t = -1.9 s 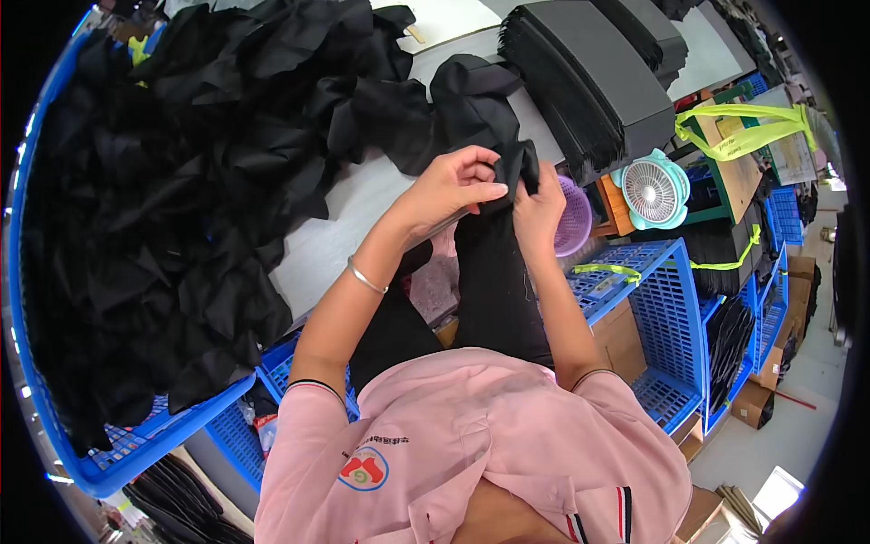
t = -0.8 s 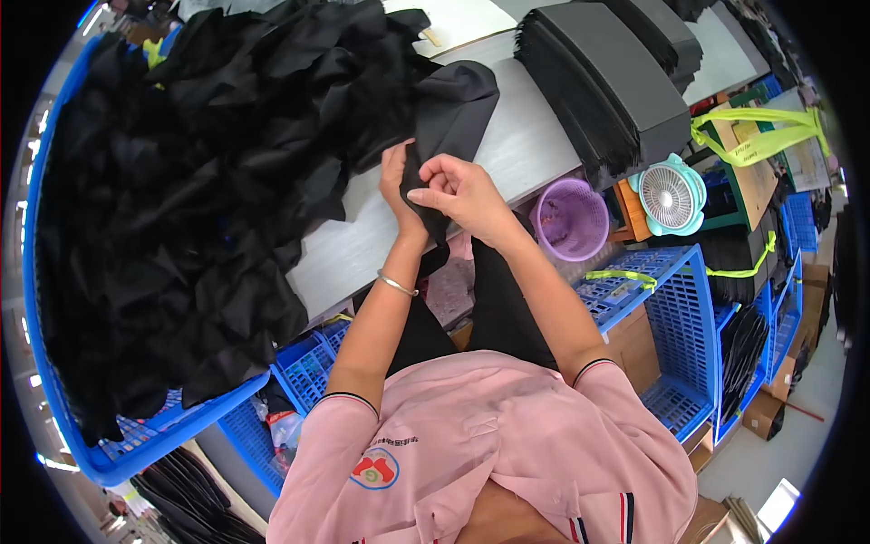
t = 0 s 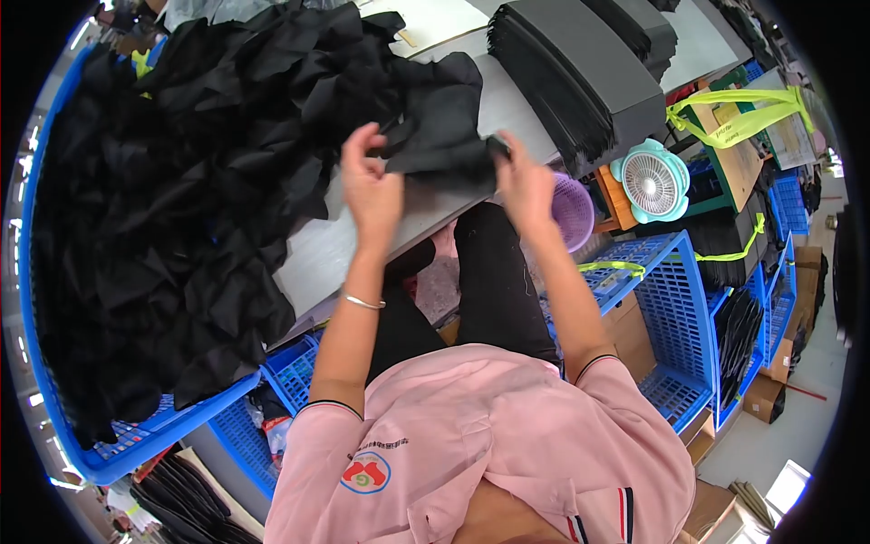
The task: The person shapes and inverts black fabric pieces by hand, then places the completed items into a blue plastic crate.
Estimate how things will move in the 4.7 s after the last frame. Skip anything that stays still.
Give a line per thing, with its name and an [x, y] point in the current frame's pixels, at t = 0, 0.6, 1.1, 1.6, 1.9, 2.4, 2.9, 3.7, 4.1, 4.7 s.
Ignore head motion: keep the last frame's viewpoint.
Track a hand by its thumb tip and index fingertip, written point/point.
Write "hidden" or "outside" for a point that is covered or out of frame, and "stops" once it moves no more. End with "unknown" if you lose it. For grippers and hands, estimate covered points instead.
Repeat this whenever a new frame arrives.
black fabric sleeve: [442, 129] [472, 117] [471, 139] [456, 185] [456, 185] [456, 185] [456, 185] [472, 166] [502, 247] [473, 261]
stiff dark gray panel: [591, 52] [591, 52] [591, 52] [590, 64] [525, 190] [456, 267] [496, 268] [493, 256] [508, 272] [503, 269]
left hand: [389, 170]/[376, 127] [459, 133]/[452, 128] [439, 125]/[431, 99] [496, 212]/[509, 190] [490, 231]/[548, 230] [468, 283]/[491, 243] [478, 270]/[471, 242] [478, 212]/[508, 186] [478, 303]/[485, 263] [471, 284]/[474, 232]
right hand: [498, 158]/[502, 132] [459, 188]/[462, 173] [555, 112]/[574, 85] [583, 100]/[597, 108] [517, 289]/[528, 275] [514, 326]/[529, 306] [515, 330]/[524, 292] [514, 284]/[521, 254] [517, 210]/[504, 195] [513, 217]/[489, 204]

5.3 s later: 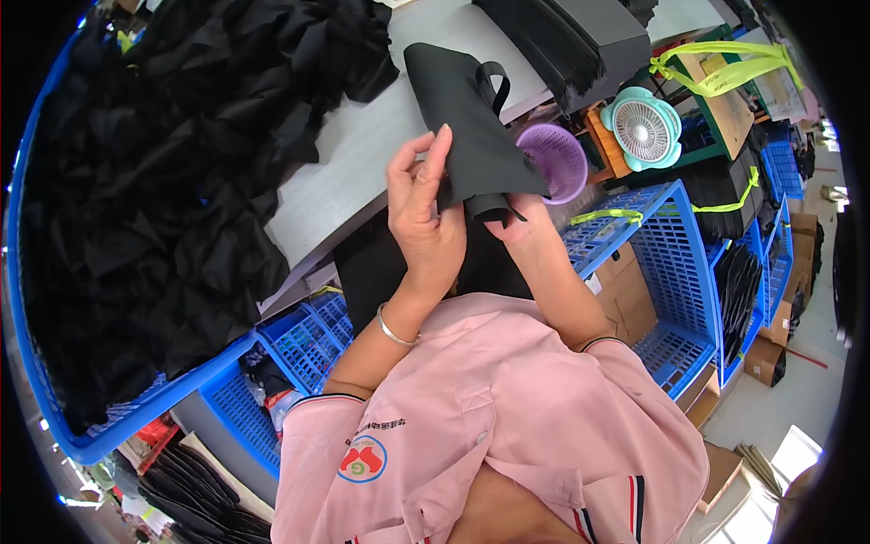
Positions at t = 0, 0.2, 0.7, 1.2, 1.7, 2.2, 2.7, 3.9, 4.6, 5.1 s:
black fabric sleeve: [469, 125] [467, 125] [465, 125] [444, 111] [443, 91] [449, 55] [445, 87] [556, 182] [627, 283] hidden
stiff dark gray panel: [489, 208] [498, 203] [497, 200] [482, 191] hidden hidden hidden hidden hidden hidden
left hand: [445, 193]/[450, 130] [458, 198]/[458, 136] [461, 208]/[457, 142] [457, 199]/[435, 140] [410, 181]/[418, 166] [461, 175]/[469, 169] [436, 184]/[439, 176] [486, 165]/[496, 112] [385, 138]/[375, 128] [405, 106]/[395, 97]
right hand: [494, 139]/[470, 128] [502, 138]/[475, 125] [504, 144]/[475, 129] [484, 126]/[462, 117] [437, 149]/[435, 128] [440, 161]/[438, 135] [430, 167]/[440, 165] [527, 207]/[523, 194] [608, 300]/[598, 306] [511, 184]/[514, 168]

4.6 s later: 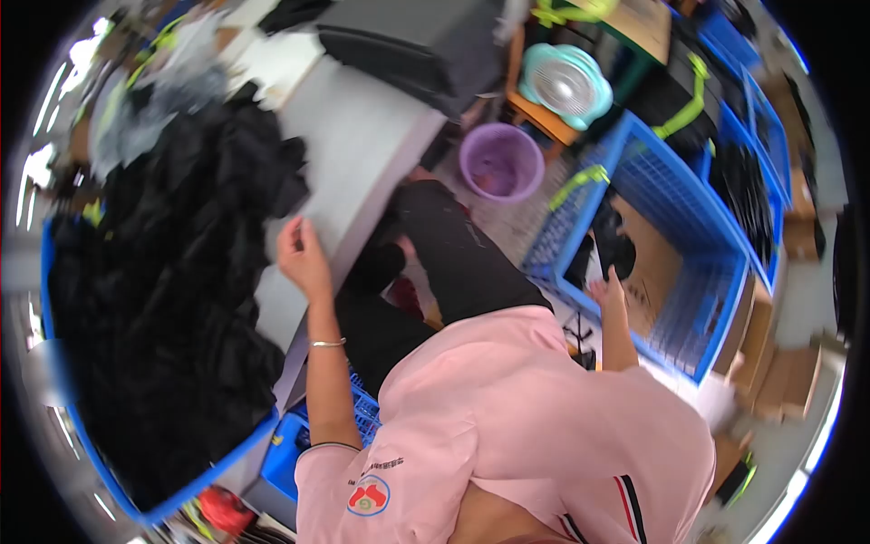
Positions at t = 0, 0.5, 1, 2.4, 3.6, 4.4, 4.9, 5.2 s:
black fabric sleeve: [279, 174] [287, 165] [298, 194] [402, 237] [316, 236] [409, 272] [430, 266] [366, 251]
left hand: [308, 225]/[299, 219] [314, 190]/[303, 187] [264, 239]/[265, 225] [310, 222]/[309, 214] [249, 223]/[260, 218] [344, 255]/[365, 248] [440, 283]/[455, 263] [368, 279]/[365, 252]
right hand: [608, 267]/[603, 276] [420, 216]/[416, 200] [330, 197]/[309, 175] [333, 221]/[322, 192] [389, 273]/[385, 240] [356, 218]/[364, 233] [342, 309]/[367, 318] [389, 273]/[387, 278]

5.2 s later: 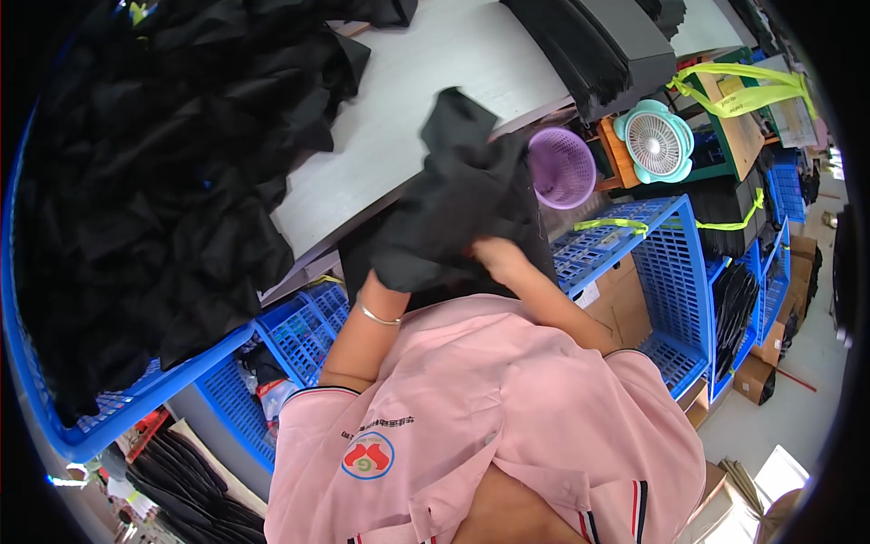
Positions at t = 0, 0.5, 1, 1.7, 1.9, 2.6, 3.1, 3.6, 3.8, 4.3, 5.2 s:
black fabric sleeve: [449, 190] [405, 226] [445, 249] [420, 205] [397, 180] [422, 97] [457, 86] [446, 79] [457, 66] [465, 54] [465, 54]
stiff dark gray panel: hidden hidden hidden hidden hidden outside outside outside outside outside [522, 114]
left hand: [461, 224]/[470, 195] [437, 229]/[447, 192] [446, 230]/[457, 191] [402, 191]/[418, 162] [377, 184]/[393, 154] [364, 100]/[366, 90] [443, 104]/[451, 92] [387, 101]/[379, 89] [424, 113]/[410, 105] [543, 245]/[583, 238] [506, 170]/[543, 171]
right hand: [456, 224]/[448, 227] [476, 186]/[484, 207] [569, 107]/[537, 104] [475, 182]/[482, 168] [493, 214]/[505, 200] [483, 147]/[476, 146] [490, 121]/[485, 105] [498, 107]/[508, 96] [476, 111]/[489, 98] [584, 30]/[603, 13] [540, 189]/[553, 188]

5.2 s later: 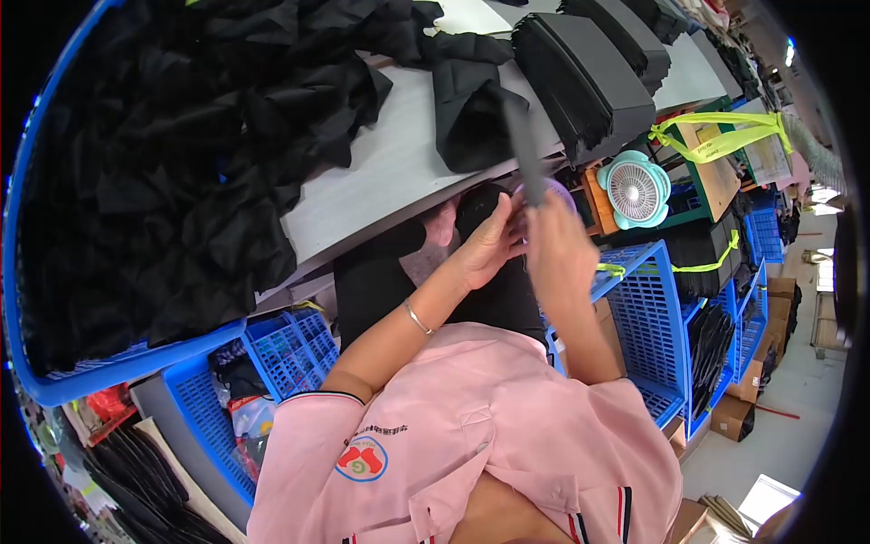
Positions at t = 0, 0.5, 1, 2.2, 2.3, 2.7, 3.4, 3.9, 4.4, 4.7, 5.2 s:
black fabric sleeve: [473, 106] [473, 106] [473, 106] [509, 130] [505, 133] [497, 138] [492, 141] [467, 131] [482, 122] [467, 136] [468, 188]
stiff dark gray panel: [523, 147] [492, 221] [494, 214] [506, 218] [509, 219] [518, 225] [496, 225] hidden hidden hidden hidden
left hand: [505, 197]/[534, 202] [511, 221]/[521, 200] [509, 203]/[512, 191] [486, 218]/[483, 159] [484, 215]/[488, 158] [484, 215]/[499, 166] [473, 218]/[483, 171] [429, 210]/[433, 189] [462, 225]/[466, 218] [466, 231]/[470, 225] [435, 204]/[444, 202]
right hand: [533, 212]/[545, 212] [536, 267]/[541, 274] [521, 258]/[525, 237] [529, 155]/[509, 146] [529, 158]/[506, 146] [524, 171]/[502, 166] [510, 165]/[494, 157] [456, 193]/[451, 172] [451, 207]/[450, 190] [439, 201]/[447, 199] [479, 257]/[482, 249]

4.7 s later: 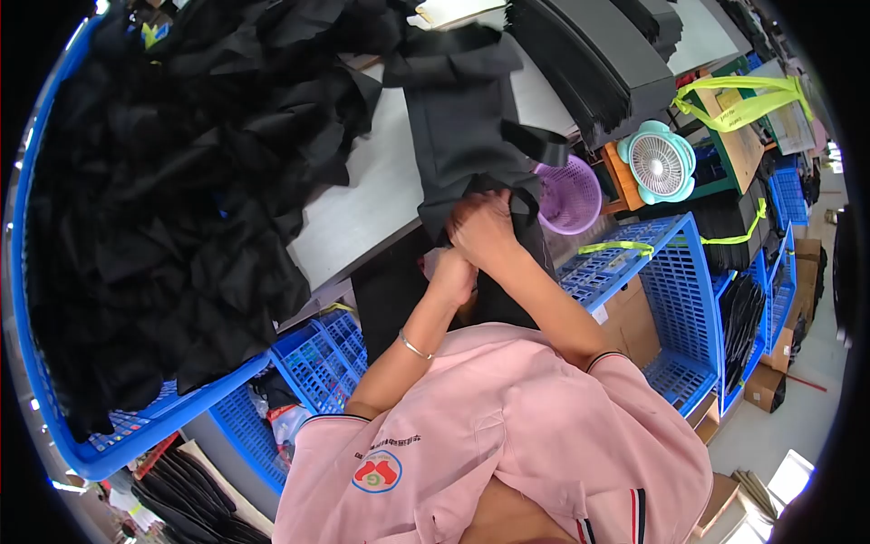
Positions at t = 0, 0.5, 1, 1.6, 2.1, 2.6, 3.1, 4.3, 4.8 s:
black fabric sleeve: [469, 136] [471, 196] [548, 261] [677, 313] hidden hidden hidden hidden hidden
black fabric sleeve: hidden hidden hidden hidden [344, 98] [395, 128] [446, 126] [511, 205] [534, 248]
left hand: [481, 237]/[484, 228] [443, 215]/[453, 210] [529, 254]/[542, 254] [519, 259]/[521, 248] [366, 137]/[347, 113] [386, 181]/[362, 170] [427, 175]/[419, 159] [550, 293]/[554, 278] [477, 179]/[475, 183]
right hand: [448, 210]/[456, 206] [495, 270]/[497, 262] [603, 297]/[598, 268] [682, 328]/[678, 327] [596, 256]/[599, 245] [454, 142]/[454, 122] [499, 162]/[505, 140] [469, 154]/[472, 120] [527, 209]/[515, 175]

